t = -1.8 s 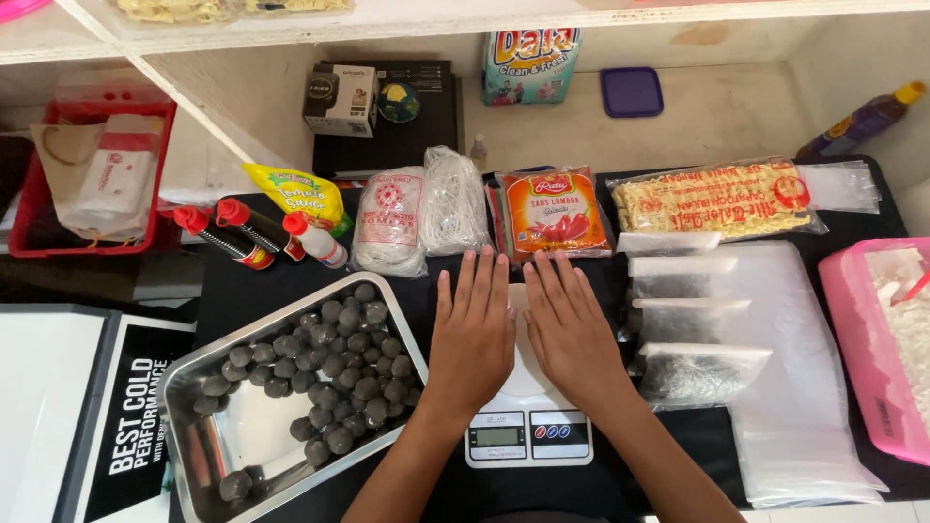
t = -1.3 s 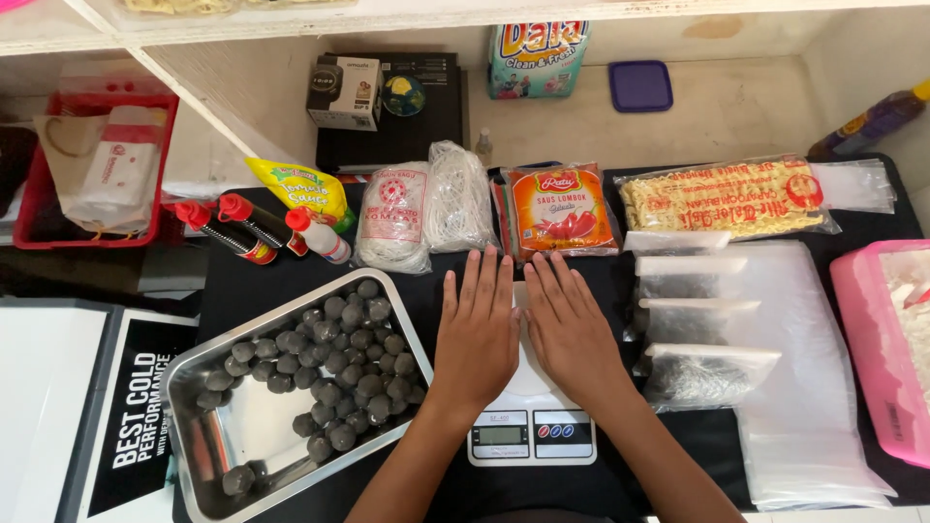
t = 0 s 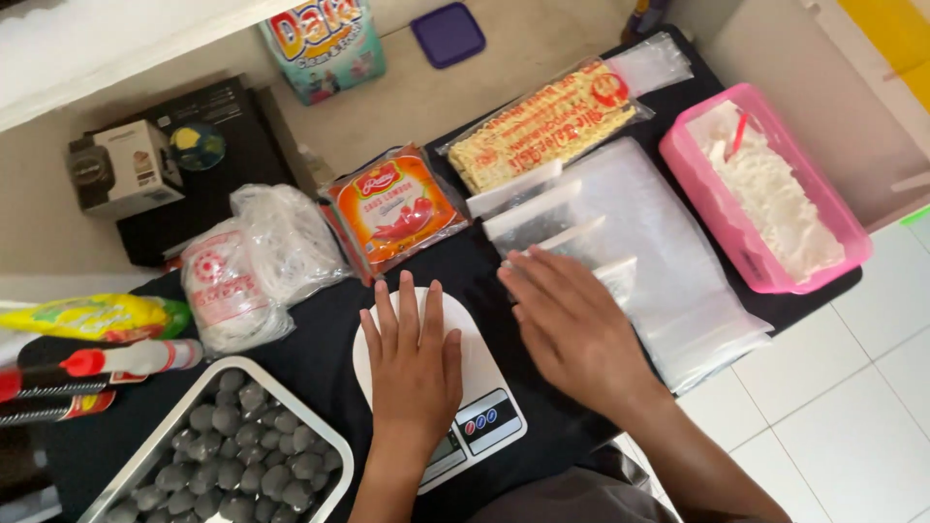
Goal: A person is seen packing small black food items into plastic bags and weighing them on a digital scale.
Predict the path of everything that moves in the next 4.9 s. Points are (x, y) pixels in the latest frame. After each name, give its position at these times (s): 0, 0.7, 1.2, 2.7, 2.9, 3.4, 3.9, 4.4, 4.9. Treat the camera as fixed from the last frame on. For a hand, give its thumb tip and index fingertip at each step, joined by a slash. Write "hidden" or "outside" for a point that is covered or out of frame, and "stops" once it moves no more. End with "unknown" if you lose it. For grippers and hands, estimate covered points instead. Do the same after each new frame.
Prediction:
clear plastic bag: (666, 261) (667, 256) (734, 237) (420, 269) (412, 275) (405, 284) (409, 306) (420, 295) (457, 303)
left hand: (455, 333)/(437, 286) (478, 330)/(475, 290) (478, 335)/(478, 296) (414, 355)/(414, 341) (394, 355)/(400, 336) (395, 378)/(358, 353) (411, 370)/(414, 358) (388, 362)/(392, 371) (444, 391)/(445, 396)
right hand: (519, 308)/(505, 272) (654, 271)/(661, 239) (754, 255)/(726, 225) (473, 245)/(402, 272) (490, 293)/(436, 300) (470, 353)/(462, 316) (455, 397)/(463, 309) (455, 382)/(444, 379) (491, 336)/(491, 355)

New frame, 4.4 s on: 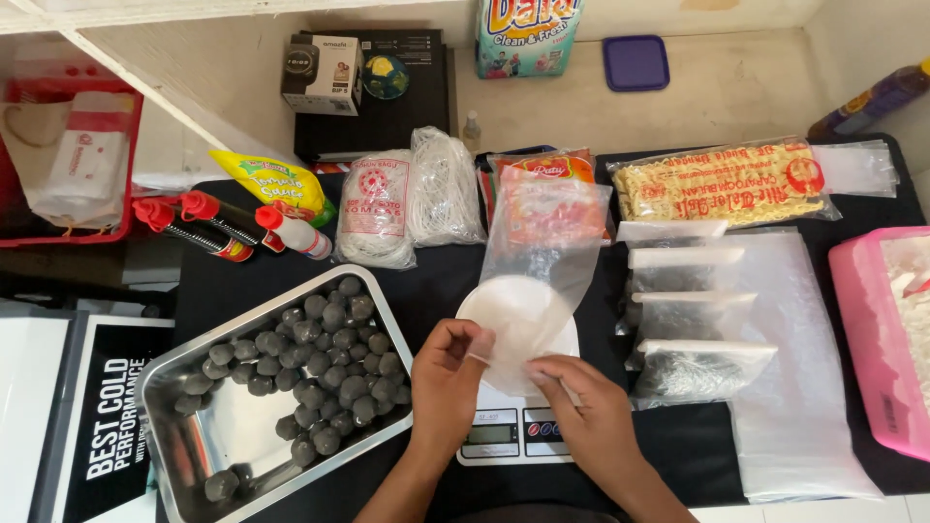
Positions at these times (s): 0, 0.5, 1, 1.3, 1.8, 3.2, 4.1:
clear plastic bag: (535, 283) (568, 306) (528, 314) (523, 302) (529, 286) (529, 351) (539, 332)
left hand: (486, 333)/(485, 342) (527, 382)/(525, 387) (512, 389)/(487, 382) (501, 359)/(489, 353) (488, 345)/(487, 358) (496, 385)/(481, 417) (492, 387)/(501, 353)
right hand: (537, 378)/(525, 371) (589, 349)/(584, 367) (577, 365)/(562, 349) (552, 363)/(573, 326) (564, 358)/(572, 329) (557, 366)/(567, 404) (566, 369)/(596, 321)

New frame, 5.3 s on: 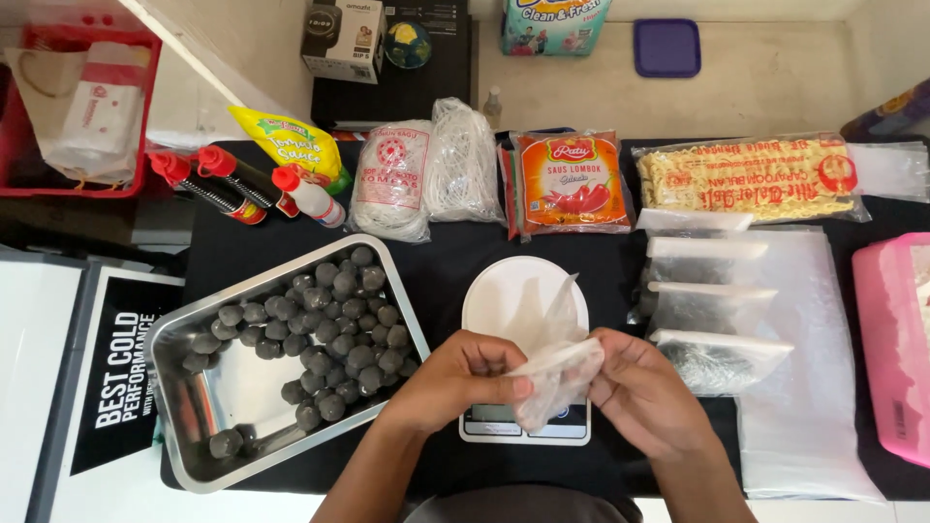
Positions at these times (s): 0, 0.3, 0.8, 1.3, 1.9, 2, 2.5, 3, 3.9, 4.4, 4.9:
clear plastic bag: (552, 360) (529, 381) (544, 324) (550, 308) (544, 298) (521, 314) (545, 386) (516, 315) (529, 319) stops
left hand: (531, 388)/(531, 393) (496, 377)/(475, 404) (491, 350)/(498, 331) (495, 337)/(492, 330) (505, 326)/(497, 314) (504, 327)/(496, 318) (496, 379)/(500, 395) (478, 304)/(474, 331) (529, 355)/(505, 307) (490, 329)/(505, 335) (485, 350)/(504, 338)
right hand: (604, 347)/(585, 368) (588, 346)/(549, 373) (574, 358)/(598, 324) (599, 342)/(644, 338) (551, 354)/(556, 352) (536, 360)/(535, 361) (621, 349)/(601, 370) (558, 347)/(555, 356) (563, 332)/(563, 326) (560, 325)/(558, 317) (543, 319)/(553, 322)

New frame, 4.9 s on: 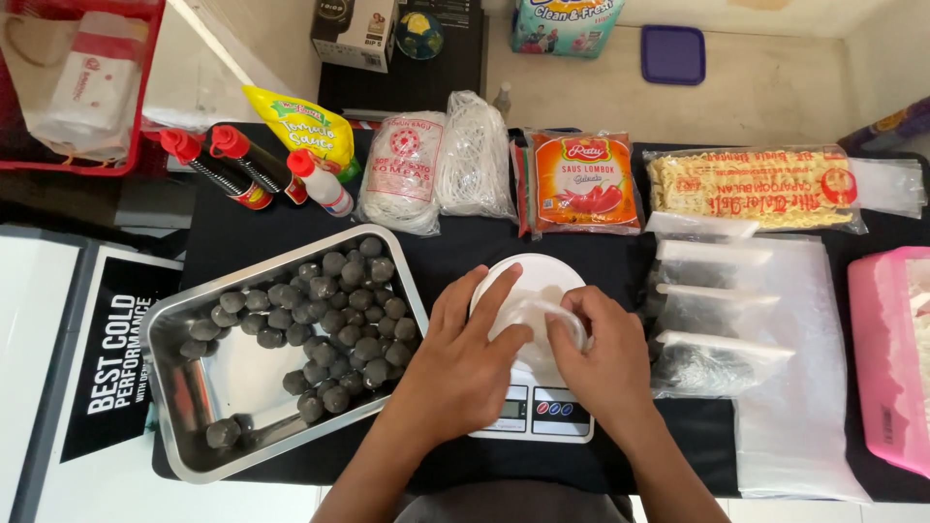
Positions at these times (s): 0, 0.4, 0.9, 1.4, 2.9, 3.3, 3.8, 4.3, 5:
clear plastic bag: (538, 323) (546, 295) (561, 299) (537, 305) (536, 313) (523, 313) (517, 314) (520, 315) (533, 312)
small black food ball: (381, 269) (381, 269) (381, 269) (381, 269) (381, 269) (381, 269) (381, 269) (397, 268) (531, 311)
left hand: (500, 348)/(519, 336) (534, 339)/(507, 300) (511, 334)/(505, 333) (499, 315)/(497, 306) (518, 318)/(519, 302) (484, 324)/(498, 303) (387, 286)/(363, 262) (399, 276)/(385, 260) (538, 322)/(527, 297)
right hand: (554, 318)/(564, 321) (582, 287)/(581, 293) (598, 290)/(603, 284) (572, 317)/(564, 288) (529, 363)/(534, 309) (517, 351)/(538, 287) stops

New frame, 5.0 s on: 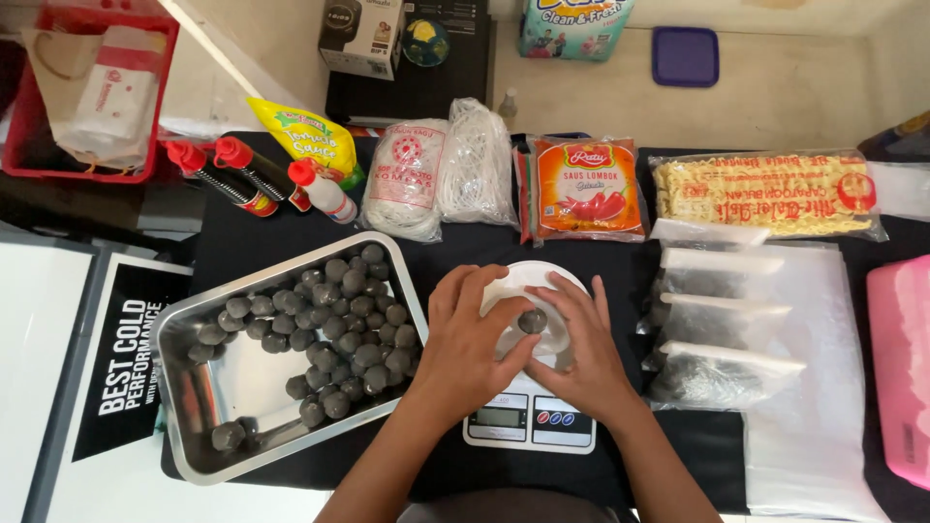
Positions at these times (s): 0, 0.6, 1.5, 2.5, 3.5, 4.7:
small black food ball: (353, 282) (353, 282) (353, 282) (355, 275) (509, 319) (514, 314)
left hand: (537, 333)/(526, 307) (529, 323)/(528, 300) (466, 298)/(459, 277) (358, 282)/(339, 267) (513, 330)/(510, 306) (507, 321)/(505, 299)

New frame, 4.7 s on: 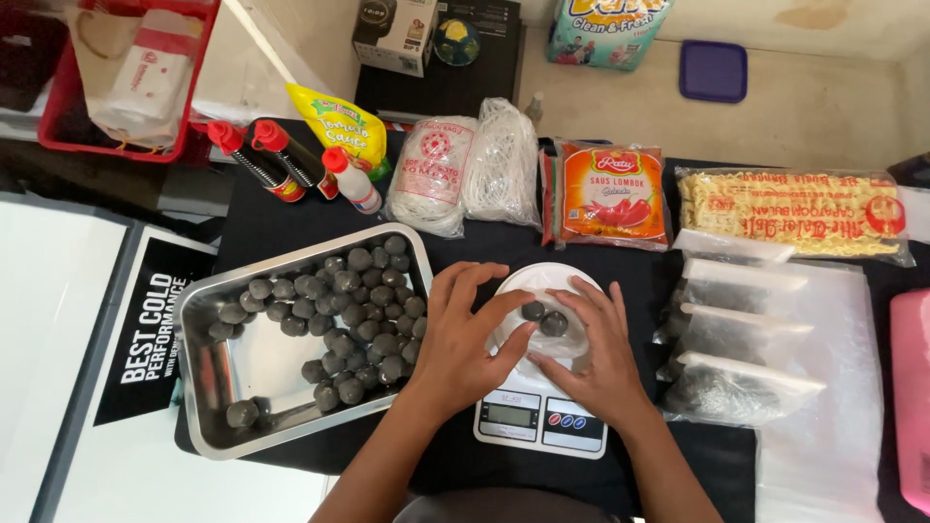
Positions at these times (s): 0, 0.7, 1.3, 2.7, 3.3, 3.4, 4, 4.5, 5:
small black food ball: hidden hidden (453, 293) hidden (537, 335) stops
left hand: (529, 320)/(529, 297) (385, 298)/(366, 289) (460, 306)/(444, 278) (560, 359)/(560, 361) (539, 335)/(543, 309) (535, 330)/(543, 308) (526, 318)/(540, 306) (495, 313)/(498, 293) (427, 336)/(416, 314)

